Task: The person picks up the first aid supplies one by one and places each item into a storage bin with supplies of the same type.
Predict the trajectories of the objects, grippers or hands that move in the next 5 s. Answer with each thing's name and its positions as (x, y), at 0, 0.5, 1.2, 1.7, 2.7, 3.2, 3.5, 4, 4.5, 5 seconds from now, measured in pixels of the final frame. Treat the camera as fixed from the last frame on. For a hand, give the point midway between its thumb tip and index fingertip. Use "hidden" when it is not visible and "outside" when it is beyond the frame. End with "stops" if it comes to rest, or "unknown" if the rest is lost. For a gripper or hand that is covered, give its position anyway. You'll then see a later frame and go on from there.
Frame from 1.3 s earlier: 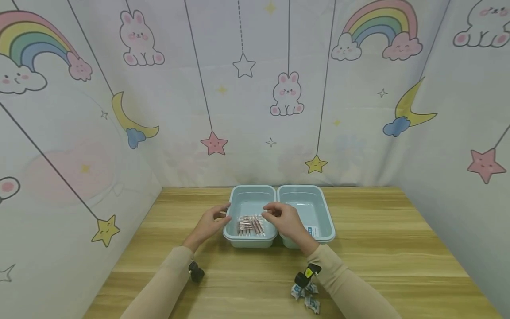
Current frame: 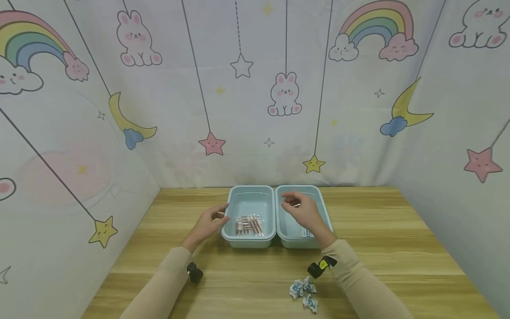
left hand: (225, 210) (225, 210) (225, 209) (225, 210) (225, 210) (225, 209) (225, 209) (225, 209) (228, 203) (245, 209)
right hand: (277, 199) (297, 195) (314, 198) (318, 204) (319, 208) stops

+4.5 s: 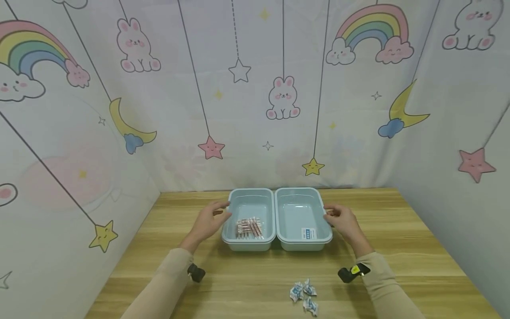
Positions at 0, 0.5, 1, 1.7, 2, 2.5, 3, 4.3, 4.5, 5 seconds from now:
left hand: (228, 207) (245, 213) (259, 225) (279, 254) (282, 262) (286, 272) (290, 283) (288, 300) (287, 299) (284, 296)

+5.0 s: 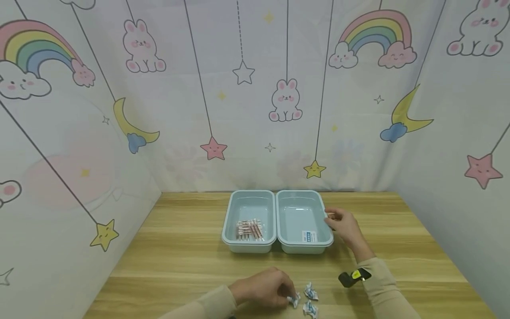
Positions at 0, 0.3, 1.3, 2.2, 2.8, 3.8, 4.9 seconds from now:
crumpled blue and white packet: (294, 300) (294, 299) (294, 296) (293, 267) (293, 253) (292, 235) (294, 224)
left hand: (285, 298) (285, 295) (284, 293) (284, 266) (283, 253) (285, 236) (286, 225)

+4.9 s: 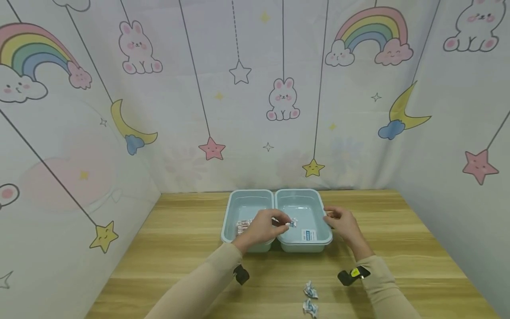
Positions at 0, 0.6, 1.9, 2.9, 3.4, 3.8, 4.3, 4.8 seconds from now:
crumpled blue and white packet: (292, 222) (292, 222) (292, 222) (287, 238) stops
left hand: (285, 224) (285, 223) (285, 222) (285, 222) (287, 224) (290, 230) (292, 244) (295, 256)

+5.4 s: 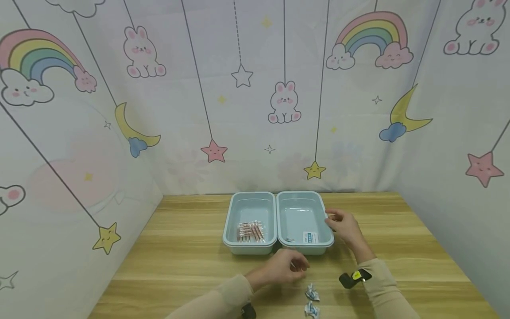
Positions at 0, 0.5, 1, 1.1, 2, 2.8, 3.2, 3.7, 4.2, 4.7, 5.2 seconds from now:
crumpled blue and white packet: (312, 293) (312, 293) (312, 293) (313, 294) (313, 294) (313, 290) (314, 282) (313, 265) (312, 256) (310, 249) (308, 241)
left hand: (301, 268) (305, 278) (306, 285) (307, 287) (308, 289) (309, 285) (308, 277) (308, 262) (306, 253) (305, 246) (303, 239)

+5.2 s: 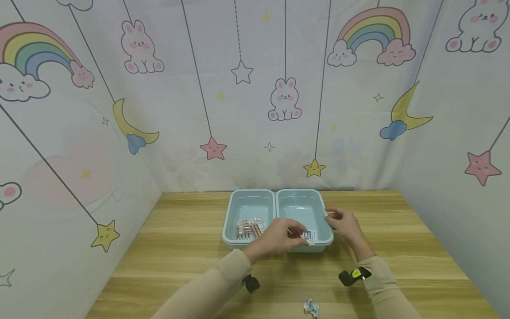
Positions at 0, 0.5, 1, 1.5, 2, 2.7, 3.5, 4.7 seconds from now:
crumpled blue and white packet: (308, 238) (304, 232) (300, 228) (300, 228) (300, 227) (299, 226) stops
left hand: (302, 237) (299, 230) (296, 226) (296, 224) (296, 225) (296, 224) (292, 221) (292, 221)

